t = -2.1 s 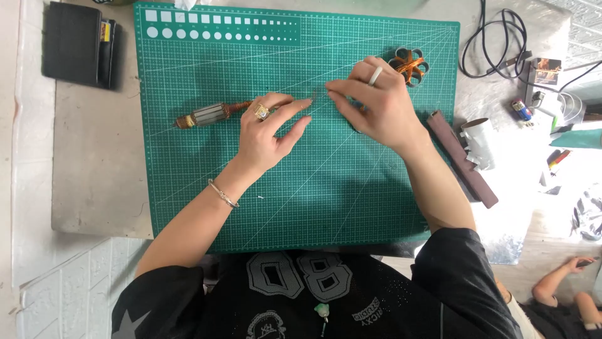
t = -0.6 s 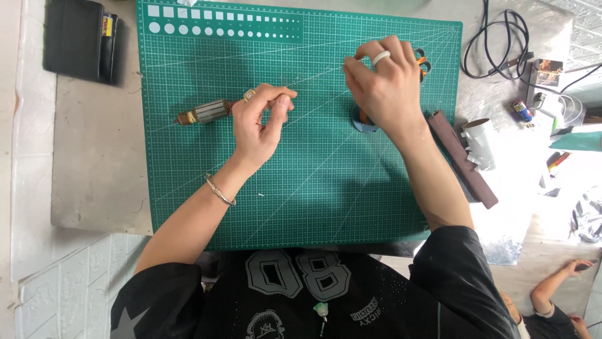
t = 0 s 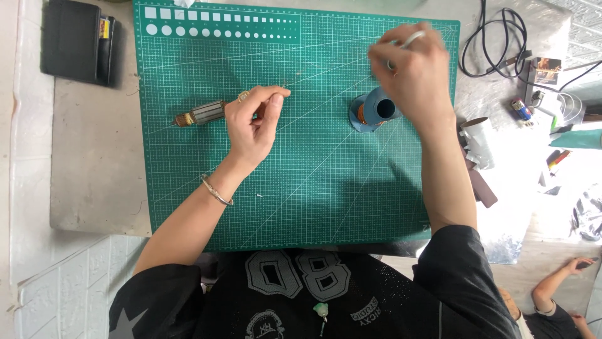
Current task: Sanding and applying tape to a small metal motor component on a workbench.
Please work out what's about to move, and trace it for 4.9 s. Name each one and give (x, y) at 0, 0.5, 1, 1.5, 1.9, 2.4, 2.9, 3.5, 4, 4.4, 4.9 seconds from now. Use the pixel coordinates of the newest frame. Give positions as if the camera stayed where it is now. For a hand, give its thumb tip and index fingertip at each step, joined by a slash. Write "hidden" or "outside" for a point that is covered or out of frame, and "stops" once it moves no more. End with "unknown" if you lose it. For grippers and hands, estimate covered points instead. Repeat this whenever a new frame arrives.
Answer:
thin copper wire strand: (315, 77) (311, 104) (294, 102) (300, 92) (298, 99) (270, 110) (321, 163) (324, 130) (343, 77) (299, 104) (330, 134)
left hand: (279, 96)/(290, 95) (295, 111)/(303, 106) (291, 106)/(297, 116) (291, 97)/(298, 92) (291, 98)/(293, 100) (257, 72)/(245, 93) (177, 44)/(181, 63) (218, 52)/(215, 77) (230, 58)/(227, 67) (232, 60)/(233, 62) (331, 143)/(328, 118)
right hand: (377, 45)/(375, 57) (326, 95)/(317, 70) (304, 99)/(305, 107) (311, 91)/(308, 101) (309, 97)/(308, 106) (297, 126)/(303, 140) (351, 168)/(337, 171) (412, 154)/(408, 152) (436, 73)/(434, 90) (350, 89)/(355, 109) (335, 133)/(341, 149)

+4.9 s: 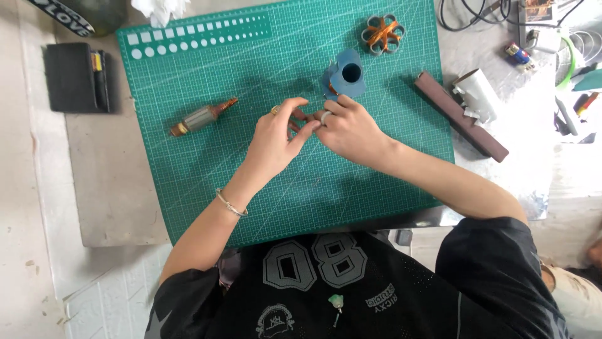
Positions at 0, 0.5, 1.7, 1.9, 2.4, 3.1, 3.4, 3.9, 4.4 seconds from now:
blue spool of copper wire: (344, 76) (344, 76) (352, 70) (353, 72) (336, 87) (343, 78) (346, 101) (328, 97) (325, 99)
thin copper wire strand: (313, 119) (308, 111) (296, 107) hidden hidden hidden (309, 104) (305, 106) (298, 103)
left hand: (314, 126)/(306, 103) (301, 122)/(310, 115) (294, 120)/(292, 133) (293, 119)/(287, 126) (296, 115)/(286, 127) (295, 114)/(295, 116) (295, 116)/(294, 118) (293, 113)/(293, 114) (273, 98)/(275, 85)
right hand: (318, 117)/(329, 131) (328, 109)/(315, 107) (348, 72)/(373, 74) (358, 63)/(373, 67) (354, 84)/(352, 81) (348, 87)/(362, 85) (346, 103)/(353, 109) (335, 116)/(343, 119) (328, 113)/(336, 111)

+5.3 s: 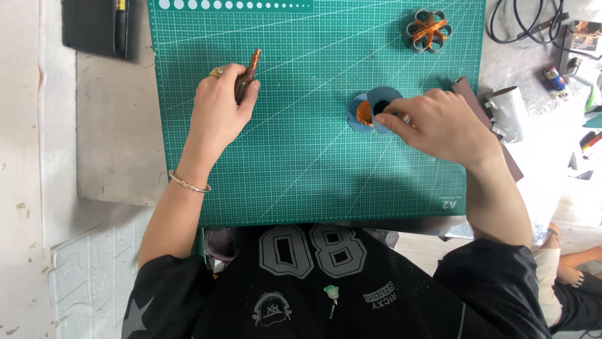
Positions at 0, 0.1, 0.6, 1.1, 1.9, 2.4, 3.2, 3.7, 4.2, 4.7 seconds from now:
metal motor armature with copper-wrapped shaft: (244, 83) (246, 83) (266, 97) (264, 98) (248, 94) (277, 94) (288, 94) (296, 98) (300, 100) (303, 102)
blue spool of copper wire: (373, 110) (374, 110) (401, 96) (401, 96) (373, 110) (372, 100) (362, 111) (354, 114) (351, 121) (352, 119)
thin copper wire strand: (319, 81) (317, 80) (309, 85) (300, 91) (285, 85) (319, 81) hidden hidden hidden hidden
left hand: (256, 81)/(248, 81) (259, 80)/(257, 81) (274, 97)/(283, 81) (274, 96)/(285, 85) (271, 91)/(263, 74) (298, 103)/(291, 63) (304, 94)/(306, 85) (316, 108)/(311, 86) (315, 111)/(309, 72) (316, 115)/(310, 83)
right hand: (381, 118)/(407, 130) (383, 118)/(398, 120) (312, 101)/(308, 91) (327, 89)/(335, 93) (371, 116)/(381, 110) (373, 99)/(382, 94) (365, 103)/(376, 110) (355, 113)/(373, 119) (351, 135)/(365, 133) (354, 132)/(372, 138)

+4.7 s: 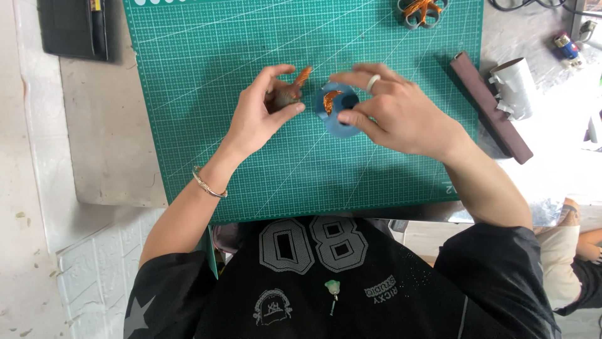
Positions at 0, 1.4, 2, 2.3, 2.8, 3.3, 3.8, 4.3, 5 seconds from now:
metal motor armature with copper-wrapped shaft: (288, 93) (283, 88) (282, 88) (278, 88) (275, 88) (278, 81) (274, 76) (261, 81) (247, 87)
blue spool of copper wire: (338, 109) (329, 95) (331, 87) (327, 89) (310, 91) (301, 86) (296, 85) (303, 93) (338, 88)
left hand: (303, 107)/(295, 72) (289, 91)/(289, 70) (288, 94)/(290, 85) (293, 95)/(291, 84) (291, 94)/(286, 68) (288, 89)/(282, 60) (280, 82)/(285, 63) (281, 82)/(273, 64) (270, 87)/(267, 96)
right hand: (342, 123)/(363, 126) (328, 106)/(344, 101) (320, 109)/(346, 97) (313, 118)/(350, 110) (308, 118)/(338, 108) (308, 111)/(341, 101) (311, 108)/(326, 97) (306, 79)/(325, 77) (327, 48)/(328, 57)

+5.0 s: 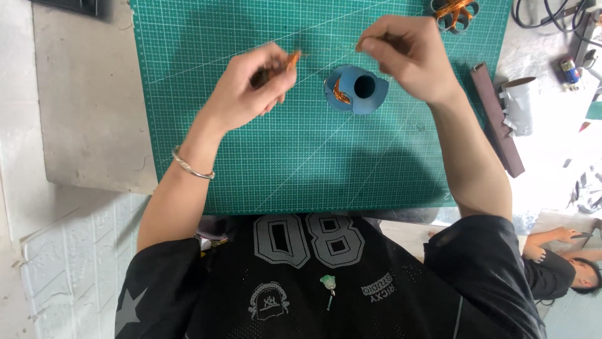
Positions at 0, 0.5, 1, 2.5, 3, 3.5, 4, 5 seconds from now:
metal motor armature with copper-wrapped shaft: (271, 73) (260, 89) (239, 84) (174, 50) (176, 60) (188, 58) (166, 54) (167, 54)
blue spool of copper wire: (355, 90) (355, 90) (355, 90) (450, 101) (494, 94) (494, 94) (494, 94) (447, 92)
thin copper wire strand: (326, 52) (332, 71) (335, 77) hidden (315, 73) (309, 75) (304, 78) (314, 23)
left hand: (298, 76)/(291, 84) (290, 92)/(275, 106) (271, 94)/(265, 87) outside (148, 22)/(168, 0) (168, 14)/outside (130, 7)/outside (132, 8)/outside
right hand: (362, 41)/(360, 50) (448, 42)/(441, 53) (516, 65)/(507, 69) (450, 97)/(448, 98) (357, 115)/(394, 55) (494, 88)/(490, 98) (439, 77)/(435, 93) (439, 100)/(454, 93)

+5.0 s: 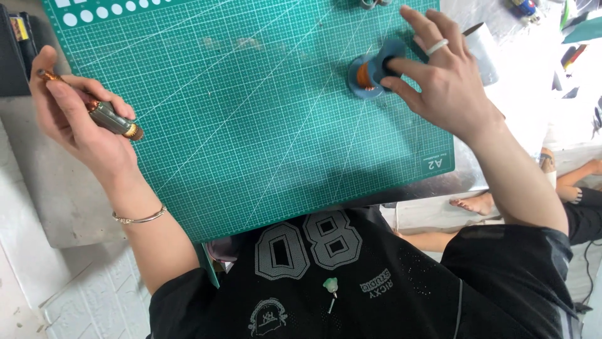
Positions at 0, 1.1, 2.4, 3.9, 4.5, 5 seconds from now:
metal motor armature with copper-wrapped shaft: (103, 114) (138, 106) (157, 107) (180, 93) (184, 95) (179, 106)
blue spool of copper wire: (376, 72) (390, 88) (390, 63) (378, 78) stops
thin copper wire strand: (235, 43) (295, 52) hidden hidden (304, 67) (282, 58)
left hand: (53, 86)/(59, 50) (111, 71)/(123, 46) (144, 71)/(157, 50) (187, 78)/(199, 60) (185, 76)/(197, 58) (172, 74)/(186, 56)
right hand: (381, 79)/(394, 67) (419, 52)/(418, 57) (399, 64)/(418, 76) (402, 35)/(399, 11) (424, 72)/(432, 63) (393, 38)/(399, 33)

